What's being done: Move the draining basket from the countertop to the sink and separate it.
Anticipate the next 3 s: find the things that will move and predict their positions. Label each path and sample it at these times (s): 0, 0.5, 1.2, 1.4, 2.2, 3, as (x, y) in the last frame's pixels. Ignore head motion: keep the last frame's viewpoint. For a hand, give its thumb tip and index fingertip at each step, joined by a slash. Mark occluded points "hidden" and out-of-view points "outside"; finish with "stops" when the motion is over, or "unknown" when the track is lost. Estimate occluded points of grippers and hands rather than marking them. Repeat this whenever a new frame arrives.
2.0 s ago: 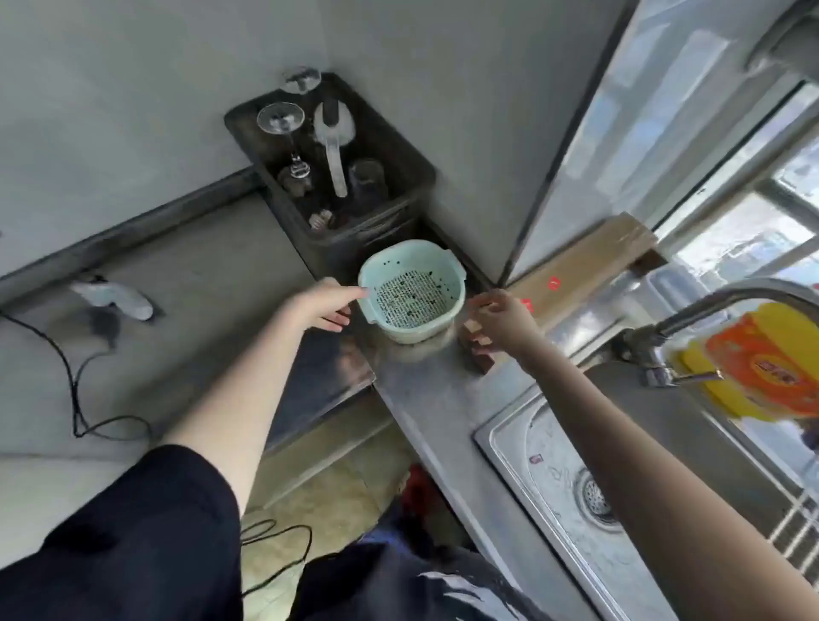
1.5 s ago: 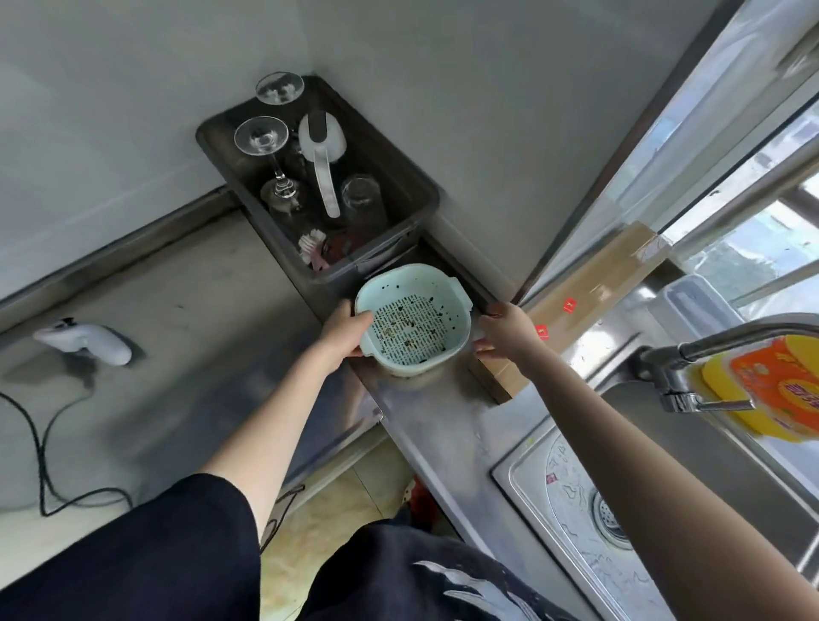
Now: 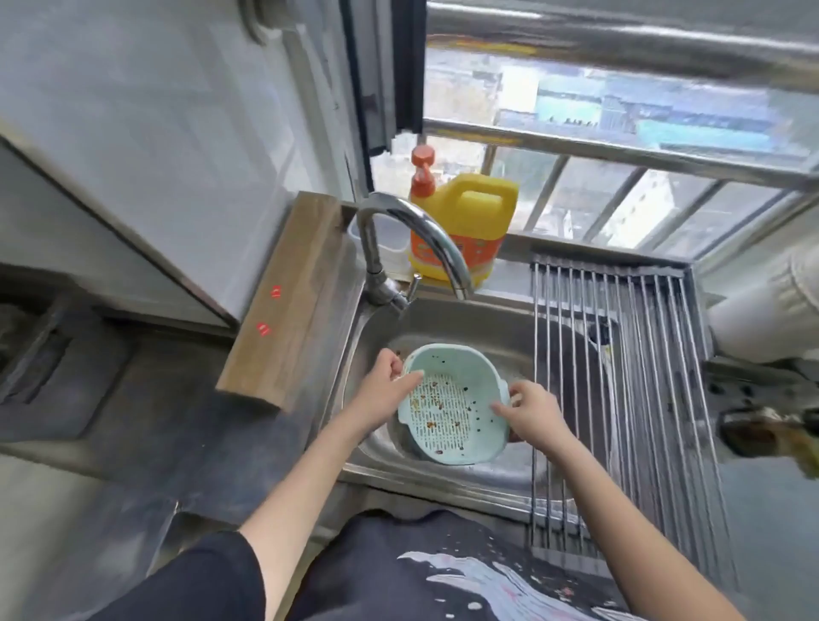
mint green draining basket: (454, 403) (431, 406) (434, 398) (452, 399) (489, 369) (518, 364)
cream draining basket: hidden hidden hidden (392, 412) (370, 369) (404, 371)
transparent plastic container: hidden hidden hidden hidden (364, 387) (398, 389)
left hand: (420, 371)/(400, 374) (379, 388)/(381, 397) (376, 387)/(381, 404) (377, 389)/(381, 406) (321, 374)/(324, 390) (357, 366)/(365, 380)
right hand: (493, 403)/(500, 398) (473, 408)/(478, 411) (480, 382)/(484, 370) (490, 383)/(487, 368) (482, 406)/(479, 405) (489, 410)/(481, 424)

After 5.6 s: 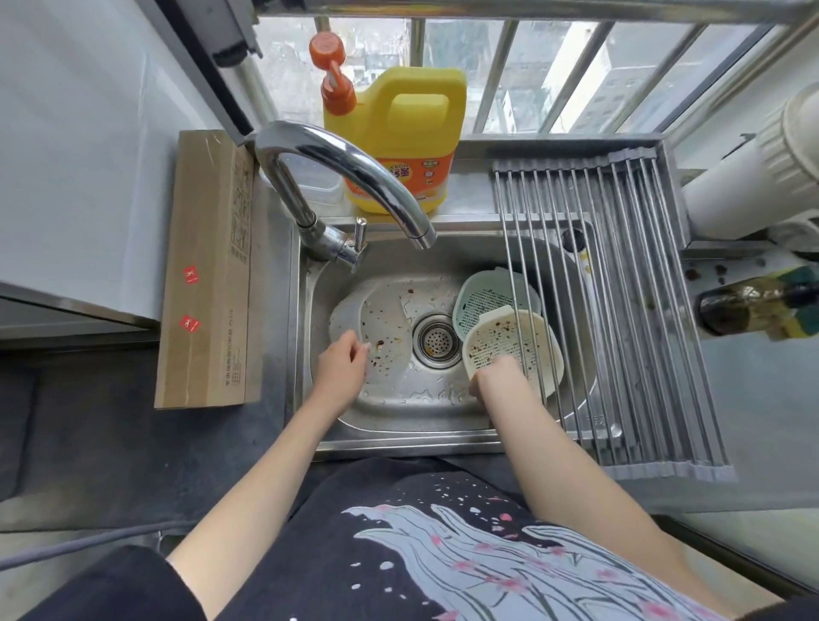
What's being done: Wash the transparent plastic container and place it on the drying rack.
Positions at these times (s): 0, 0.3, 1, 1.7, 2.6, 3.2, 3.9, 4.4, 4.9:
transparent plastic container: (379, 333) (379, 335) (383, 335) (372, 322) (394, 334) (398, 350) (398, 271) (390, 187) (389, 187)
left hand: (365, 344)/(357, 361) (367, 346)/(360, 363) (359, 345)/(353, 361) (345, 343)/(343, 361) (358, 399)/(361, 394) (364, 352)/(358, 367) (340, 278)/(330, 302) (320, 209)/(321, 228) (315, 205)/(332, 206)
right hand: (480, 376)/(482, 377) (497, 370)/(504, 374) (464, 336)/(466, 319) (448, 316)/(443, 298) (447, 325)/(434, 339) (442, 300)/(421, 309) outside (296, 42)/(285, 73) (313, 37)/(325, 80)

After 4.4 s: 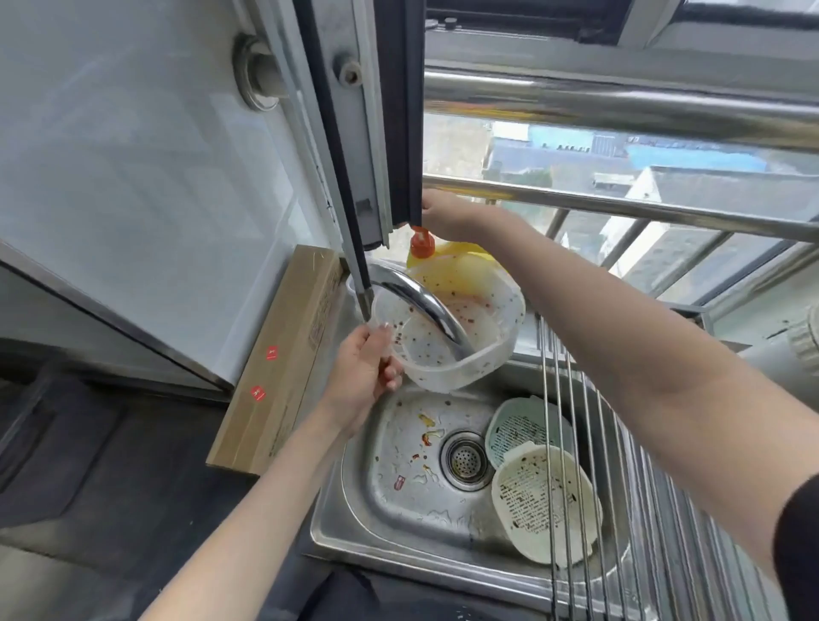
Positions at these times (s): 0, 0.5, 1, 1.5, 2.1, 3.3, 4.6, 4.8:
transparent plastic container: (448, 320) (447, 320) (446, 327) (438, 444) (430, 436) (456, 425) stops
chrome faucet lever: (414, 347) (414, 347) (414, 347) (414, 347) (414, 354) (423, 362) stops
left hand: (390, 326)/(388, 341) (387, 323)/(399, 325) (391, 333)/(399, 337) (387, 446)/(378, 462) (386, 447)/(376, 454) (413, 450)/(408, 449) (415, 416)/(420, 430) (418, 416)/(422, 424)
right hand: (400, 213)/(388, 230) (413, 213)/(414, 237) (420, 214)/(411, 228) (461, 300)/(456, 315) (426, 352)/(419, 354) (479, 372)/(487, 386) (497, 393)/(483, 377) (486, 426)/(464, 385)

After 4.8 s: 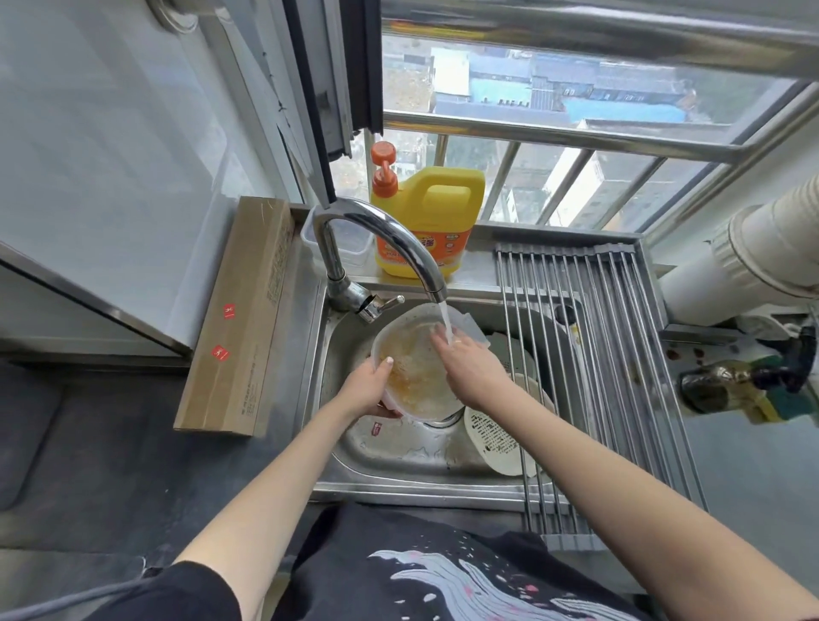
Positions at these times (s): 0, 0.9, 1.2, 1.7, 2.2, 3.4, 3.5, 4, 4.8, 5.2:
transparent plastic container: (425, 362) (420, 359) (417, 356) (422, 359) (434, 376) (407, 391) (411, 388) (423, 377) (424, 376) (410, 371)
left hand: (391, 357)/(395, 366) (384, 361)/(383, 365) (384, 358)/(381, 361) (386, 364)/(380, 361) (391, 386)/(399, 388) (351, 398)/(361, 405) (354, 389)/(366, 395) (372, 367)/(384, 367) (375, 380)/(391, 381) (366, 386)/(383, 375)
right hand: (456, 359)/(432, 324) (424, 394)/(426, 371) (422, 377)/(447, 370) (414, 400)/(426, 377) (422, 405)/(398, 380) (420, 400)/(396, 375) (416, 429)/(387, 403) (414, 399)/(381, 376) (414, 389)/(400, 372) (453, 368)/(436, 362)

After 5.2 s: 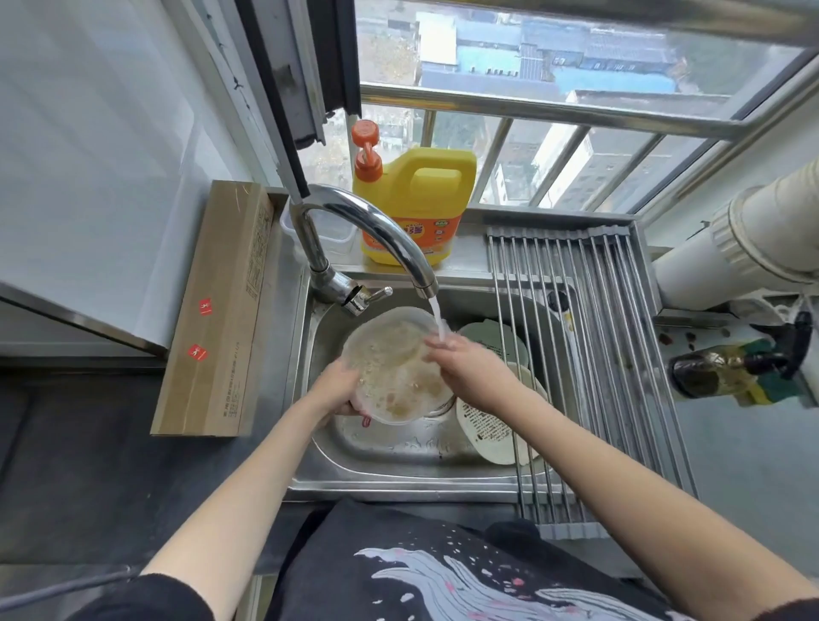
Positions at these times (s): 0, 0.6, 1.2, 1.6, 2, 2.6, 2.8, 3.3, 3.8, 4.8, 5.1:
transparent plastic container: (399, 365) (414, 354) (439, 370) (406, 389) (406, 378) (407, 368) (406, 363) (411, 361) (435, 347) (417, 374) (402, 357)
left hand: (355, 382)/(372, 369) (381, 366)/(390, 361) (405, 395)/(408, 402) (349, 409)/(362, 410) (366, 384)/(369, 337) (336, 349)/(349, 358) (371, 366)/(355, 339) (387, 410)/(362, 344) (407, 397)/(391, 327) (390, 390)/(373, 354) (377, 385)/(343, 329)
right hand: (444, 362)/(426, 356) (445, 337)/(450, 332) (437, 293)/(466, 322) (435, 314)/(448, 375) (455, 330)/(439, 364) (454, 358)/(441, 331) (457, 378)/(443, 330) (444, 348)/(448, 325) (465, 347)/(480, 319) (445, 375)/(459, 348) (458, 338)/(448, 335)

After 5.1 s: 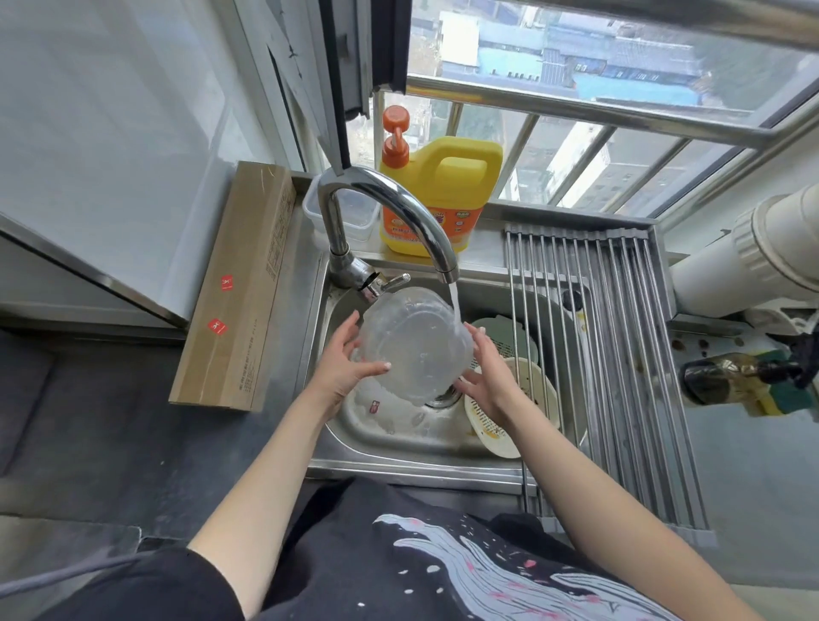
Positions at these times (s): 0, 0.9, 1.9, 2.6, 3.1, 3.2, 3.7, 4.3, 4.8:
transparent plastic container: (415, 344) (435, 350) (429, 347) (449, 352) (450, 357) (449, 362) (455, 343) (462, 329) (456, 351)
left hand: (389, 369)/(358, 313) (452, 350)/(425, 349) (403, 363)/(401, 356) (414, 395)/(427, 368) (413, 387)/(425, 370) (413, 398)/(418, 387) (412, 349)/(409, 344) (429, 327)/(430, 348) (418, 344)/(415, 343)
right hand: (472, 329)/(461, 326) (499, 323)/(465, 355) (471, 338)/(484, 326) (428, 389)/(409, 350) (432, 378)/(411, 354) (446, 364)/(416, 345) (449, 371)/(472, 383) (464, 403)/(463, 404) (455, 359)/(423, 324)

